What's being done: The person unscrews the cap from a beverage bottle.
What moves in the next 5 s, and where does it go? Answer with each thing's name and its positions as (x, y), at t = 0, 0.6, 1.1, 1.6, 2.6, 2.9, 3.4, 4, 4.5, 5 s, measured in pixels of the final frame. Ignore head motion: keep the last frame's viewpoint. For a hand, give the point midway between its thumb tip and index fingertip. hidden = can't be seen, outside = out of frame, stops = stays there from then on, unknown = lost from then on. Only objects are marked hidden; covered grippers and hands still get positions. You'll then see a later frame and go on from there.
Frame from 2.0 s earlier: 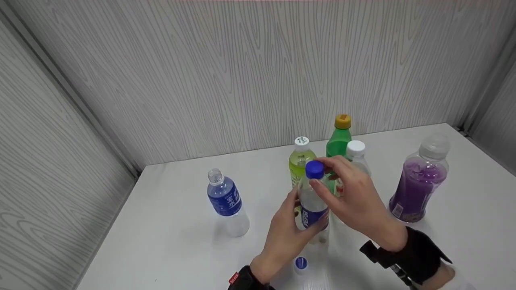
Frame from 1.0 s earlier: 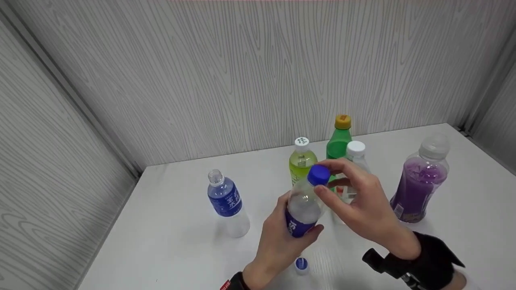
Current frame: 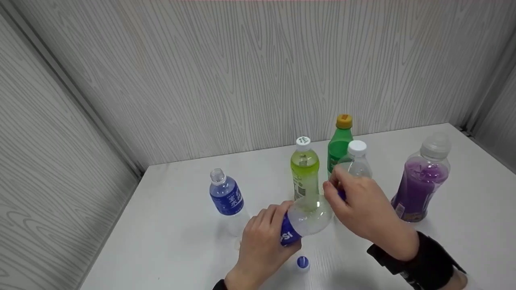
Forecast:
clear Pepsi bottle with blue label: (293, 226) (293, 228) (295, 233) (296, 239) (296, 231) (296, 234) (295, 236) (296, 229) (296, 232) (297, 238)
dark blue bottle cap: (342, 193) (343, 194) (344, 199) (347, 209) (343, 197) (343, 201) (342, 204) (345, 195) (343, 197) (345, 204)
left hand: (292, 217) (293, 218) (302, 226) (307, 237) (302, 222) (305, 229) (306, 232) (301, 221) (304, 224) (308, 235)
right hand: (325, 185) (327, 185) (329, 188) (330, 201) (329, 189) (327, 192) (325, 197) (324, 189) (327, 192) (326, 198)

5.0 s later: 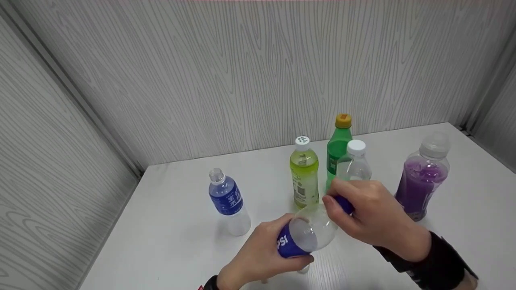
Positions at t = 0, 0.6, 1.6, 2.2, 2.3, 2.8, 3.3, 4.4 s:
left hand: (307, 235) (306, 228) (305, 233) (304, 224) (303, 224) (303, 223) (307, 233) (305, 226)

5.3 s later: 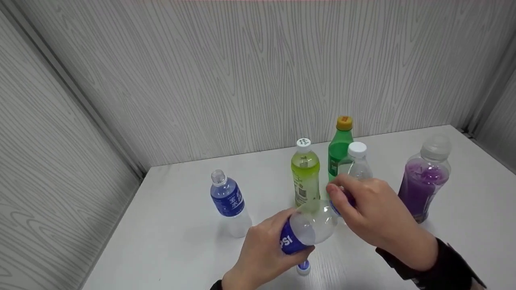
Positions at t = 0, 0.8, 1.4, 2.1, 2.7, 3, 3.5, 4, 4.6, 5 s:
clear Pepsi bottle with blue label: (298, 234) (297, 238) (298, 233) (298, 238) (298, 233) (298, 234) (295, 232) (276, 216) (267, 213) (267, 214)
dark blue bottle cap: (347, 198) (347, 207) (347, 199) (349, 205) (347, 198) (346, 199) (354, 194) (344, 198) (323, 230) (320, 252)
left hand: (304, 224) (307, 235) (304, 224) (308, 235) (303, 224) (305, 225) (303, 225) (285, 207) (276, 203) (275, 203)
right hand: (326, 190) (322, 199) (324, 191) (323, 195) (324, 193) (324, 194) (332, 188) (323, 192) (312, 228) (315, 253)

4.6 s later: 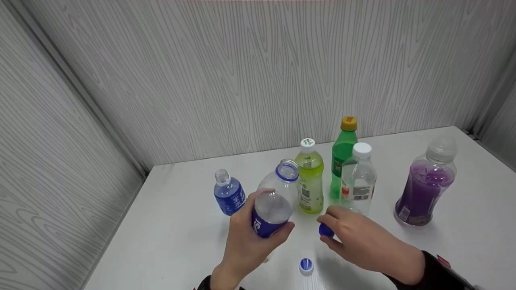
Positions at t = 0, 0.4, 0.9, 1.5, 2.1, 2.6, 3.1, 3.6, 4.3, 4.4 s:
clear Pepsi bottle with blue label: (271, 213) (270, 214) (270, 214) (272, 214) (275, 216) (284, 220) (294, 227) (302, 233) (295, 222) (292, 218)
dark blue bottle cap: (327, 230) (324, 253) (324, 262) stops
left hand: (280, 203) (279, 203) (279, 202) (280, 203) (283, 205) (291, 210) (301, 217) (308, 225) (300, 211) (297, 207)
right hand: (315, 229) (318, 253) (320, 262) (320, 263) (314, 242) (318, 207) (323, 198) (324, 199) (304, 187) (298, 182)

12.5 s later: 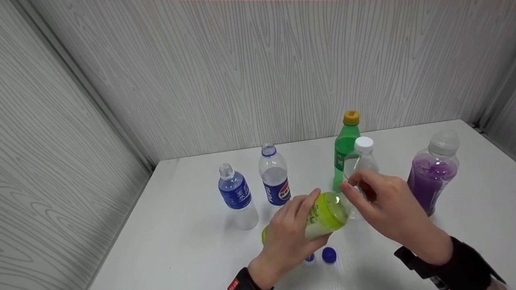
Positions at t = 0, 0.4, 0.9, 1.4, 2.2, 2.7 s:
yellow-green tea bottle with white cap: (310, 221) (305, 225) (304, 226) (309, 231) stops
left hand: (321, 208) (319, 212) (317, 215) (322, 220) stops

